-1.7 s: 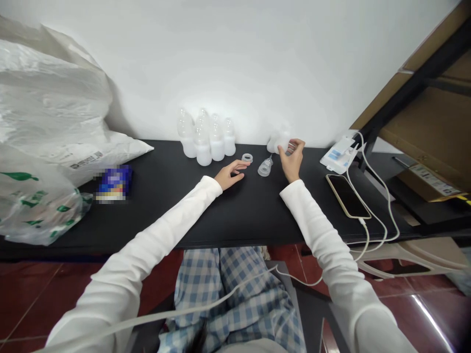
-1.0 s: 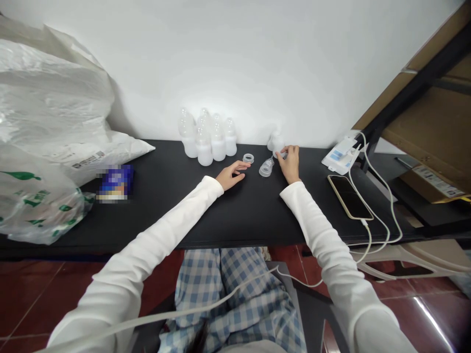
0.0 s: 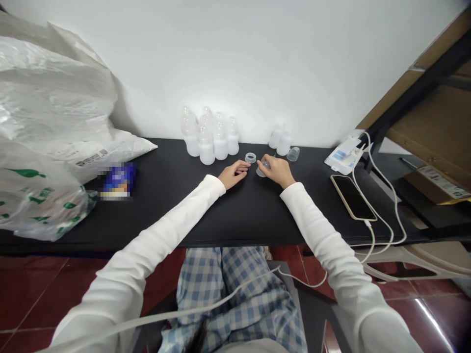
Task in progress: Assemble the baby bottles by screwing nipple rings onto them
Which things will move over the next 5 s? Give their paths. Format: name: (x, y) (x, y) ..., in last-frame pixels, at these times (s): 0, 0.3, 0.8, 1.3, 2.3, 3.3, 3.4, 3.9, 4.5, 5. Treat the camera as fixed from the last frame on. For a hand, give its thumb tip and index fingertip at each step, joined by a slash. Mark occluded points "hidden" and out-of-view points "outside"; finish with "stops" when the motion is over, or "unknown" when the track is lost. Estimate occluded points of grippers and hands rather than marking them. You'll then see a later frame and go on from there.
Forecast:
clear dome bottle cap: (265, 165) (259, 163) (256, 164) (252, 164) (257, 166) (245, 168) (248, 167) (249, 163) (242, 171) (285, 143)
translucent screw ring: (261, 172) (253, 164) (249, 165) (245, 163) (250, 167) (238, 167) (239, 167) (241, 162) (236, 170) (235, 169)
left hand: (248, 174)/(250, 166) (252, 172)/(246, 162) (251, 164)/(243, 169) (244, 158)/(236, 168) (252, 167)/(246, 170) (238, 158)/(235, 165) (242, 158)/(237, 166) (243, 159)/(236, 166) (240, 160)/(233, 168) (235, 161)/(230, 165)
right hand: (257, 160)/(261, 164) (261, 152)/(258, 162) (251, 156)/(255, 163) (240, 167)/(246, 163) (254, 157)/(254, 164) (245, 171)/(237, 171) (244, 172)/(240, 164) (244, 169)/(242, 156) (246, 177)/(239, 181) (280, 149)/(282, 143)

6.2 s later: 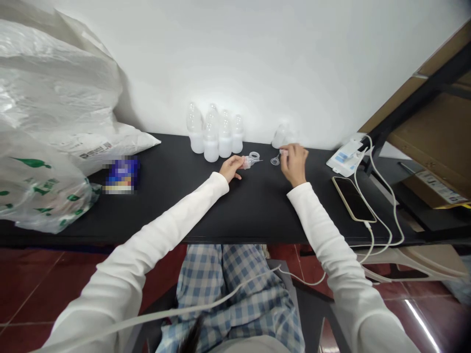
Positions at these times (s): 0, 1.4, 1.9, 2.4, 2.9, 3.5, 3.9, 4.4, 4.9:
clear silicone nipple: (253, 161) (253, 163) (275, 159) (281, 166) hidden hidden hidden hidden hidden
frosted baby bottle body: (211, 151) (211, 151) (211, 151) (211, 151) (210, 148) (241, 159) (247, 165) (246, 169) (238, 165)
translucent screw ring: (210, 137) (210, 137) (210, 137) (210, 137) (210, 136) (260, 157) (266, 165) (266, 169) (256, 163)
clear dome bottle cap: (210, 126) (210, 126) (210, 126) (210, 126) (210, 125) (270, 158) (274, 166) (274, 168) (266, 163)
left hand: (249, 156)/(244, 163) (244, 154)/(246, 161) (246, 168)/(236, 162) (239, 167)/(238, 161) (218, 153)/(198, 142) (239, 167)/(241, 155) (246, 171)/(252, 162) (249, 173)/(249, 162) (229, 150)/(234, 163)
right hand: (282, 151)/(278, 149) (254, 164)/(250, 165) (275, 160)/(274, 157) (276, 164)/(278, 162) (265, 161)/(258, 155) (278, 155)/(265, 150) (276, 150)/(270, 162) (278, 151)/(272, 167) (262, 164)/(261, 157)

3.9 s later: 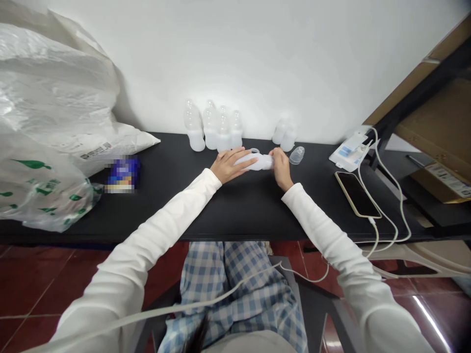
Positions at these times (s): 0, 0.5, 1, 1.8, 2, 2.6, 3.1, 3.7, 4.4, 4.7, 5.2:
frosted baby bottle body: (247, 162) (246, 166) (237, 162) (235, 159) (229, 152) (247, 138) (268, 135) stops
translucent screw ring: (266, 162) (266, 165) (256, 160) (254, 156) (263, 149) (297, 149) (298, 149) (276, 152) (257, 162) (251, 157) (261, 162)
clear dome bottle cap: (274, 162) (274, 164) (266, 160) (263, 156) (272, 150) (310, 149) (310, 150) (286, 153) (267, 160) (260, 159) (269, 161)
left hand: (246, 168)/(252, 158) (249, 170)/(249, 159) (227, 147)/(233, 160) (225, 145)/(229, 156) (216, 142)/(220, 150) (243, 140)/(248, 137) (270, 142)/(265, 130) (268, 154)/(271, 156) (258, 156)/(252, 167) (246, 147)/(245, 160) (263, 163)/(258, 166)
right hand: (276, 146)/(270, 158) (278, 146)/(272, 163) (262, 161)/(260, 153) (257, 159)/(256, 151) (268, 155)/(261, 154) (310, 143)/(305, 143) (310, 143)/(303, 144) (281, 147)/(281, 150) (258, 155)/(263, 159) (258, 162)/(254, 165) (266, 149)/(271, 161)

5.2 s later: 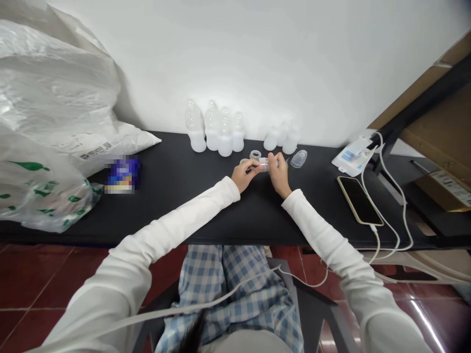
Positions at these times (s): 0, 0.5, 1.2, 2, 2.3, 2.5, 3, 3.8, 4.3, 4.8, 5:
translucent screw ring: (263, 165) (252, 164) (258, 169) (265, 175) (261, 164) (260, 165) (252, 161) (249, 163) (256, 160) (250, 161) (247, 163)
clear dome bottle cap: (270, 164) (261, 164) hidden hidden (268, 165) (267, 165) (259, 161) (255, 163) (265, 160) (258, 160) (255, 163)
left hand: (264, 166)/(260, 168) (250, 159)/(243, 165) (251, 150)/(246, 166) (269, 178)/(264, 175) (265, 169)/(256, 170) (262, 163)/(253, 169) (253, 158)/(243, 166) (252, 154)/(242, 162) (257, 160)/(250, 162) (254, 154)/(244, 161) (253, 153)/(244, 161)
right hand: (268, 152)/(273, 163) (252, 164)/(258, 163) (252, 171)/(246, 179) (270, 155)/(266, 157) (269, 152)/(267, 163) (266, 154)/(267, 168) (252, 164)/(254, 155) (254, 170)/(246, 164) (258, 161)/(259, 156) (262, 165)/(248, 162) (254, 169)/(248, 161)

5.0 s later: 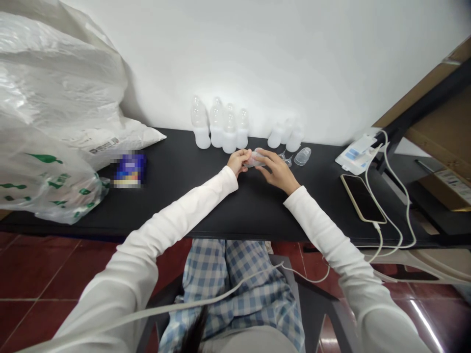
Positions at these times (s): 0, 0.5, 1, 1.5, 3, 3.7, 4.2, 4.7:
translucent screw ring: (251, 160) (259, 156) (251, 158) (259, 155) (250, 160) (244, 155) (247, 155) (255, 153)
clear dome bottle cap: (259, 160) (268, 159) (260, 157) (268, 158) (258, 161) (277, 145) (310, 150) (308, 152)
clear silicone nipple: hidden hidden hidden hidden hidden (248, 154) (250, 155) (260, 153)
left hand: (258, 150)/(248, 158) (258, 155)/(251, 159) (257, 150)/(248, 156) (261, 155)/(253, 156) (254, 149)/(247, 158) (243, 145)/(238, 153) (244, 147)/(240, 153) (254, 148)/(249, 153)
right hand: (258, 166)/(252, 158) (260, 158)/(261, 155) (264, 164)/(251, 160) (259, 160)/(262, 153) (260, 167)/(251, 169) (275, 153)/(272, 141) (306, 145)/(313, 142) (266, 159)/(268, 152)

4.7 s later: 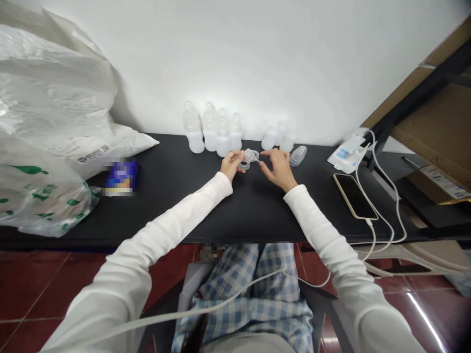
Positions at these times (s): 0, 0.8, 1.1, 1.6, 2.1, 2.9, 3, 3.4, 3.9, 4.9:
translucent screw ring: (248, 156) (248, 164) (233, 160) (231, 162) (231, 164) (231, 164) (231, 164) (231, 164) (231, 164) hidden
clear silicone nipple: (254, 156) (252, 166) (268, 158) (269, 164) hidden hidden hidden hidden hidden (269, 165)
frosted baby bottle body: (223, 146) (223, 146) (223, 146) (223, 146) (224, 145) (252, 163) (251, 165) (241, 162) (237, 159) (259, 134)
capped nipple ring assembly: (222, 124) (222, 124) (222, 124) (222, 124) (224, 124) (275, 162) (275, 163) (265, 165) (260, 160) (309, 147)
left hand: (248, 150)/(243, 156) (251, 153)/(247, 162) (236, 150)/(228, 155) (232, 161)/(222, 156) (228, 152)/(217, 144) (252, 172)/(248, 160) (253, 176)/(248, 159) (230, 152)/(234, 156) (223, 148)/(229, 153) (261, 144)/(254, 132)
right hand: (260, 161)/(262, 154) (254, 166)/(250, 166) (270, 162)/(265, 157) (273, 163)/(267, 157) (263, 163)/(257, 161) (280, 147)/(274, 161) (282, 147)/(275, 164) (263, 160)/(261, 161) (255, 168)/(257, 155) (302, 143)/(310, 138)

